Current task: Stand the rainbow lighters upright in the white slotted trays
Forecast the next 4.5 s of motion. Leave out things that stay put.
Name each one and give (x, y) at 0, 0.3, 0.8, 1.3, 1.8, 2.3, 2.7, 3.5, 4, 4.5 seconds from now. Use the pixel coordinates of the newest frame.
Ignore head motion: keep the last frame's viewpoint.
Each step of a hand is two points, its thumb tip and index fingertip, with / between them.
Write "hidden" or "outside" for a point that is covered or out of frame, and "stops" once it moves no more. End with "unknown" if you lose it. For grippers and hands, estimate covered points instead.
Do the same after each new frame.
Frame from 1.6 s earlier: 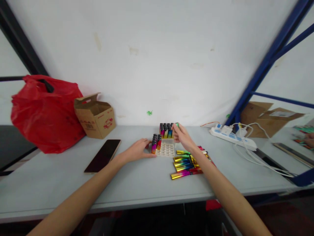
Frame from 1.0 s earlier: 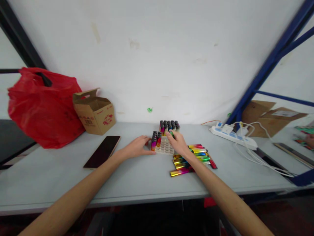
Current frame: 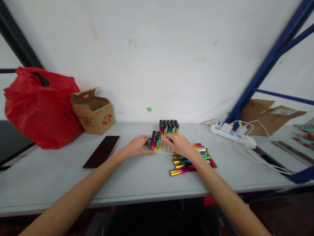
silver and gold lighter: hidden (193, 146) (196, 141) (174, 127) (172, 134) (169, 137) (159, 145) stops
red and gold lighter: (196, 145) (196, 145) (196, 145) (196, 145) (196, 145) (196, 145) (196, 145) (196, 145) (192, 141) (197, 124)
right hand: (162, 139)/(166, 142) (192, 141)/(191, 141) (201, 143)/(199, 141) (175, 119)/(175, 128) (171, 131)/(174, 139) (167, 133)/(166, 137) (159, 144)/(163, 145) (197, 139)/(195, 139) (195, 143)/(195, 143) (198, 118)/(196, 121)

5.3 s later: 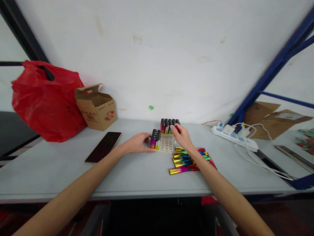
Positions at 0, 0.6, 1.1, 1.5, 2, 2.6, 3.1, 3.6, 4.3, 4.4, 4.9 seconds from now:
red and gold lighter: (176, 128) (164, 137) (163, 137) (163, 137) (163, 137) (163, 137) (163, 137) (163, 137) (163, 137) (163, 137) hidden
green and gold lighter: (181, 149) (181, 149) (181, 149) (181, 148) (186, 126) (173, 129) (173, 130) (174, 132) (164, 139) stops
right hand: (172, 126)/(175, 133) (163, 134)/(166, 137) (175, 134)/(174, 135) (185, 148)/(183, 145) (188, 123)/(187, 123) (168, 126)/(173, 135) (169, 128)/(173, 135) (169, 130)/(173, 137) (163, 139)/(168, 141) (163, 139)/(166, 141) (170, 137)/(173, 143)

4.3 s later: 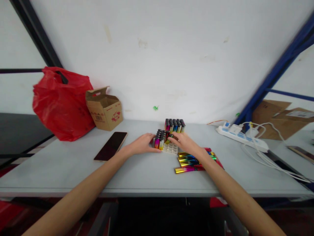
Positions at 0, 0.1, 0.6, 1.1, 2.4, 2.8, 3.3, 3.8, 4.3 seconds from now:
blue and gold lighter: hidden hidden hidden hidden (198, 143) (195, 139) (190, 136) (178, 130) (177, 135)
green and gold lighter: (186, 154) (186, 154) (186, 154) (186, 154) (185, 146) (183, 142) stops
blue and gold lighter: (186, 159) (186, 159) (186, 159) (186, 159) (185, 152) (182, 151) stops
red and gold lighter: (199, 168) (199, 168) (199, 168) (199, 168) (201, 159) (203, 162) stops
right hand: (168, 138)/(172, 141) (168, 139)/(171, 141) (175, 137)/(178, 142) (204, 160)/(198, 148) (199, 155)/(196, 153) (190, 154)/(186, 153) (191, 133)/(191, 134) (176, 124)/(176, 135) (175, 128)/(178, 140)

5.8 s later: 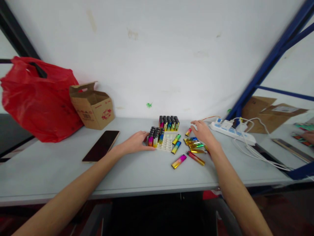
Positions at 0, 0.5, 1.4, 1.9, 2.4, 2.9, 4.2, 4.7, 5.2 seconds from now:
pink-red and gold lighter: (189, 132) (188, 128) (180, 129) (174, 130) (164, 139) (162, 140) stops
green and gold lighter: (197, 146) (197, 146) (197, 146) (197, 146) (197, 146) (197, 146) (195, 145) (194, 132) (169, 128)
right hand: (192, 126)/(190, 123) (186, 130)/(185, 123) (174, 126)/(182, 135) (169, 130)/(170, 135) (162, 137)/(167, 141) (160, 139)/(163, 142) (200, 145)/(197, 142) (194, 126)/(192, 126) (164, 125)/(167, 132)

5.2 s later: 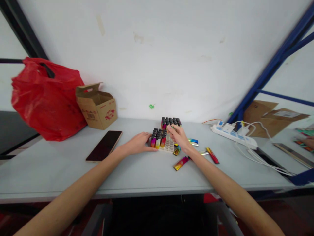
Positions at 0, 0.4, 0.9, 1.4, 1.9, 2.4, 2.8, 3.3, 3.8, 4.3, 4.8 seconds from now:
green and gold lighter: (172, 130) (173, 135) (167, 141) (164, 144) stops
silver and gold lighter: (194, 144) (194, 144) (194, 144) (194, 144) (194, 144) (191, 142) (185, 129) (178, 126) (179, 131) (172, 135) (170, 136)
right hand: (167, 127)/(170, 133) (168, 133)/(172, 139) (164, 139)/(171, 144) (162, 146)/(165, 146) (161, 146)/(169, 147) (193, 145)/(192, 145) (186, 130)/(186, 128) (175, 124)/(175, 128) (173, 130)/(180, 137) (170, 130)/(175, 136) (170, 134)/(173, 138)

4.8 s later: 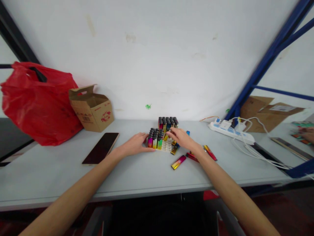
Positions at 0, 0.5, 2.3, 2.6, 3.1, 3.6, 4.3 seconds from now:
blue and gold lighter: (188, 133) hidden (174, 130) (168, 138) stops
right hand: (167, 134)/(171, 137) (174, 130)/(171, 130) (170, 130)/(171, 136) (165, 136)/(171, 141) (165, 137)/(169, 139) (178, 134)/(179, 137) (186, 148)/(185, 138)

